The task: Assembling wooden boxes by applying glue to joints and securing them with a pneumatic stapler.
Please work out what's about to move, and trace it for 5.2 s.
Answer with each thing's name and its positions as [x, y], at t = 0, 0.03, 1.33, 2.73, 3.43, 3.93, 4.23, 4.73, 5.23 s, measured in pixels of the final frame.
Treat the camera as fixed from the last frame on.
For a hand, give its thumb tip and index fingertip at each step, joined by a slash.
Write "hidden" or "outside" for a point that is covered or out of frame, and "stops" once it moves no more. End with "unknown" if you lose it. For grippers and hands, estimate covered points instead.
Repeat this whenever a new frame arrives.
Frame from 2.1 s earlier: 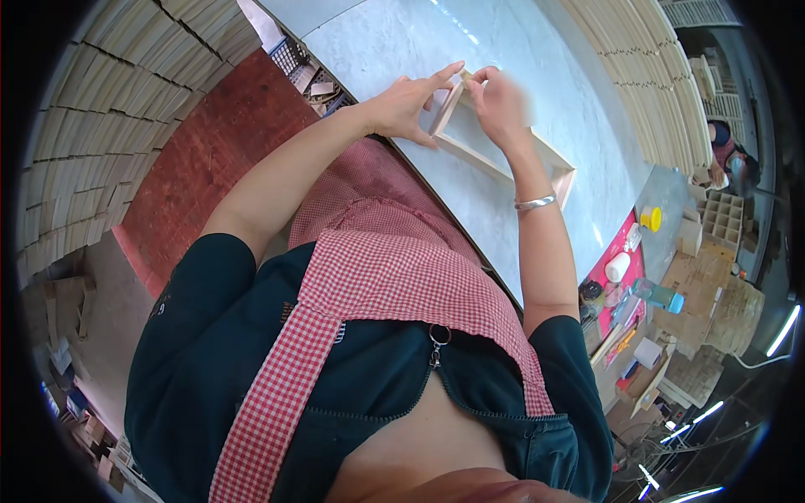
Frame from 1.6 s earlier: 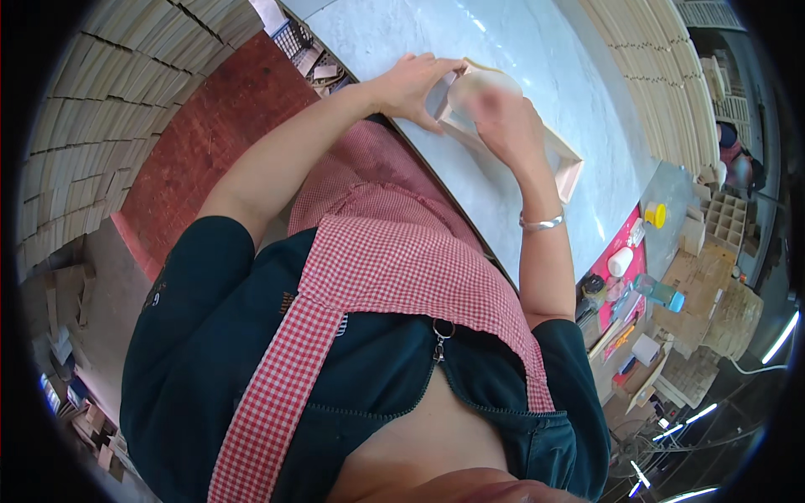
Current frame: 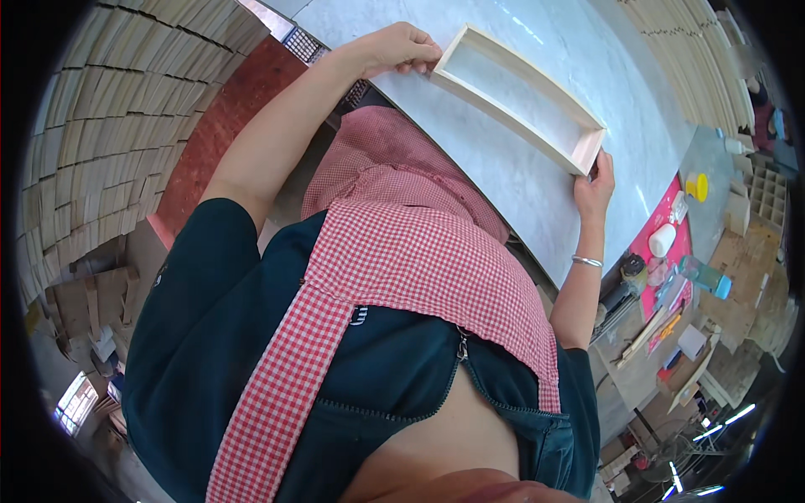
rectangular wooden box frame: [518, 98] [519, 100] [501, 104] [526, 101] stops
white glue bottle with red nozzle: [663, 239] [663, 239] [663, 239] [525, 113] [532, 83] [550, 77] [576, 107] [611, 154] [630, 188]
left hand: [438, 59]/[441, 62] [436, 60]/[439, 63] [410, 72]/[417, 59] [491, 161]/[506, 139] [491, 159]/[504, 139] [490, 157]/[499, 140] [488, 157]/[494, 142] [486, 155]/[493, 141] [484, 152]/[485, 142]
right hand: [581, 169]/[588, 143] [581, 169]/[588, 143] [596, 178]/[608, 171] [518, 122]/[556, 105] [521, 90]/[562, 74] [538, 82]/[579, 71] [565, 109]/[604, 103] [599, 152]/[634, 155] [623, 187]/[651, 195]

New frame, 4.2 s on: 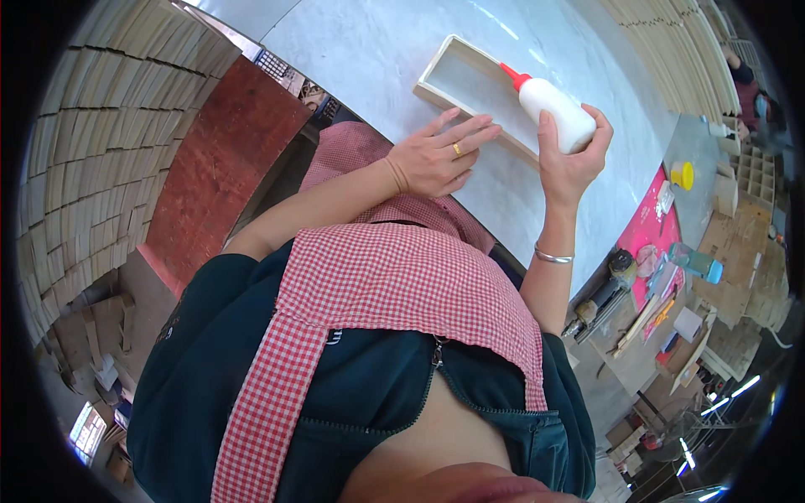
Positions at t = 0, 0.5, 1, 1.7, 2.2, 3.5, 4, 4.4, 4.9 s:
white glue bottle with red nozzle: [553, 113] [593, 158] [615, 190] [607, 226] [521, 164] [585, 237] [598, 251] [638, 247] [651, 230]
left hand: [467, 168]/[472, 152] [464, 166]/[471, 152] [462, 164]/[463, 154] [461, 163]/[468, 150] [468, 168]/[474, 152] [464, 162]/[472, 147] [460, 163]/[469, 148] [456, 162]/[467, 146] [444, 166]/[458, 149]
right hand: [542, 116]/[582, 107] [579, 156]/[615, 156] [605, 187]/[634, 193] [596, 223]/[628, 227] [515, 173]/[558, 161] [573, 231]/[606, 235] [587, 244]/[613, 251] [630, 245]/[640, 255] [643, 229]/[649, 241]

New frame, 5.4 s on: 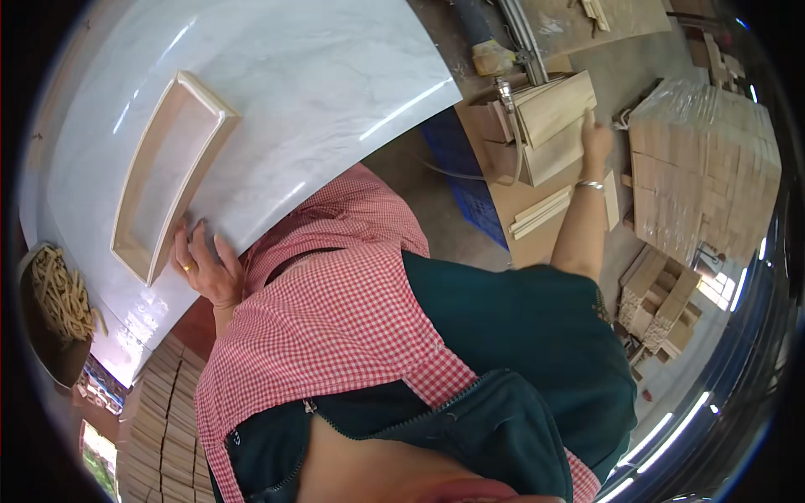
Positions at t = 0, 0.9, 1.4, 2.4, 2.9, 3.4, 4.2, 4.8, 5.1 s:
rectangular wooden box frame: [170, 174] [170, 174] [170, 174] [178, 186] [180, 195] [181, 205] stops
thin wooden panel: [556, 108] [563, 117] [229, 170] [153, 201] [156, 201] [160, 204] [158, 190] [166, 195] [172, 192]
left hand: [216, 235]/[203, 222] [229, 228]/[210, 218] [206, 259]/[195, 231] [161, 264]/[155, 258] [158, 267]/[156, 266] [159, 270]/[157, 269] [153, 275]/[148, 273] [162, 287]/[158, 288] [170, 299]/[163, 306]
right hand: [591, 109]/[595, 127] [568, 93]/[567, 106] [352, 163]/[272, 111] [196, 147]/[131, 146] [214, 137]/[151, 135] [195, 135]/[158, 128] [257, 101]/[253, 93] [258, 116]/[265, 116] [268, 117]/[268, 113]

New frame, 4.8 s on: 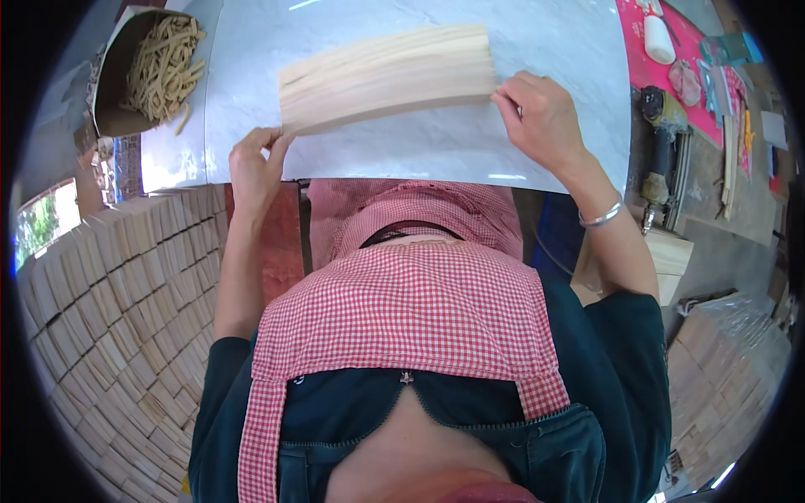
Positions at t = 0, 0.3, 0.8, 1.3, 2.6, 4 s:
thin wooden panel: [385, 75] [393, 79] [391, 78] [385, 79] [389, 83] [398, 88]
yellow pneumatic stapler: [662, 136] [662, 136] [662, 136] [662, 136] [662, 136] [594, 113]
left hand: [288, 138]/[281, 137] [292, 153]/[278, 152] [458, 112]/[440, 78] [460, 110]/[443, 77] [476, 106]/[455, 81] [495, 106]/[485, 76]
right hand: [503, 94]/[509, 99] [511, 101]/[513, 99] [487, 50]/[490, 51] [487, 52]/[488, 54] [510, 110]/[507, 108] [565, 149]/[584, 150]

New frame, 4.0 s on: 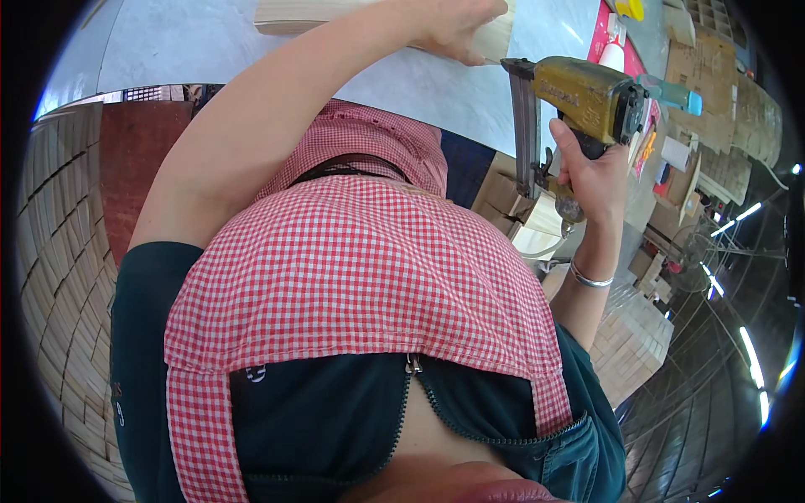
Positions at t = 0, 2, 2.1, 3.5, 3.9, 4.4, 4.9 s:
rectangular wooden box frame: [377, 23] [415, 13] [415, 12] [437, 9] [435, 6] [433, 8] outside
thin wooden panel: [384, 10] [414, 0] outside outside outside outside outside
yellow pneumatic stapler: [579, 107] [595, 41] [595, 41] [560, 63] [558, 73] [566, 79] [521, 55]
left hand: [486, 65]/[480, 34] [355, 36]/outside [355, 36]/outside [358, 31]/outside [365, 36]/outside [355, 38]/outside [375, 38]/outside
right hand: [553, 126]/[560, 130] [575, 50]/[582, 72] [574, 50]/[582, 72] [540, 86]/[547, 99] [529, 97]/[537, 109] [528, 93]/[532, 105] [482, 91]/[501, 82]

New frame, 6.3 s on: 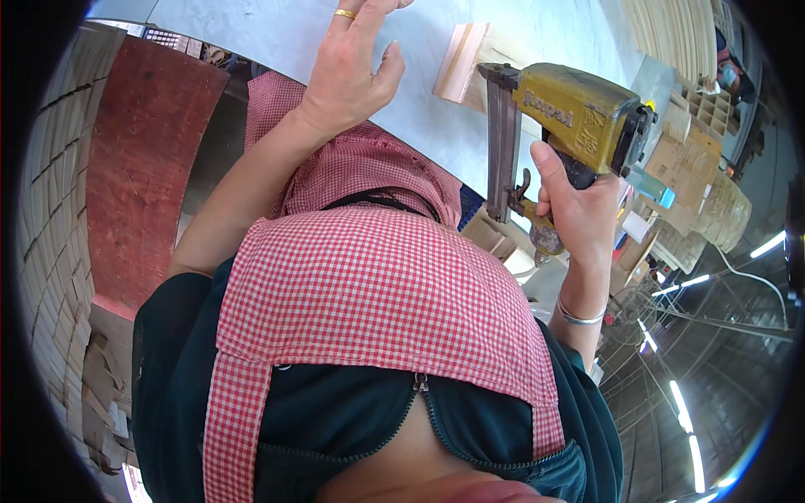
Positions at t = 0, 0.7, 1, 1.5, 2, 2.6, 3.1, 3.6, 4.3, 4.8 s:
rectangular wooden box frame: [503, 83] [503, 83] [503, 83] [503, 83] [512, 92] [512, 93] [548, 93] [471, 19] [477, 12] outside
thin wooden panel: [528, 60] [528, 60] [528, 60] [528, 60] [531, 87] [529, 90] [564, 88] [483, 36] [496, 34] [495, 2]
yellow pneumatic stapler: [569, 126] [579, 112] [596, 86] [603, 83] [620, 131] [615, 124] [611, 207] [570, 204] [576, 220] [576, 220]
left hand: [389, 46]/outside [384, 46]/outside [372, 57]/[384, 8] [386, 68]/[397, 27] [496, 108]/[513, 83] [489, 103]/[511, 83] [503, 91]/[518, 55] outside [456, 47]/[509, 14] [451, 95]/[489, 40]
right hand: [536, 145]/[545, 155] [554, 129]/[565, 130] [565, 105]/[575, 110] [578, 101]/[585, 111] [598, 144]/[600, 149] [594, 139]/[597, 145] [595, 212]/[604, 208] [561, 210]/[576, 210] [475, 58]/[462, 54] [461, 53]/[453, 59]

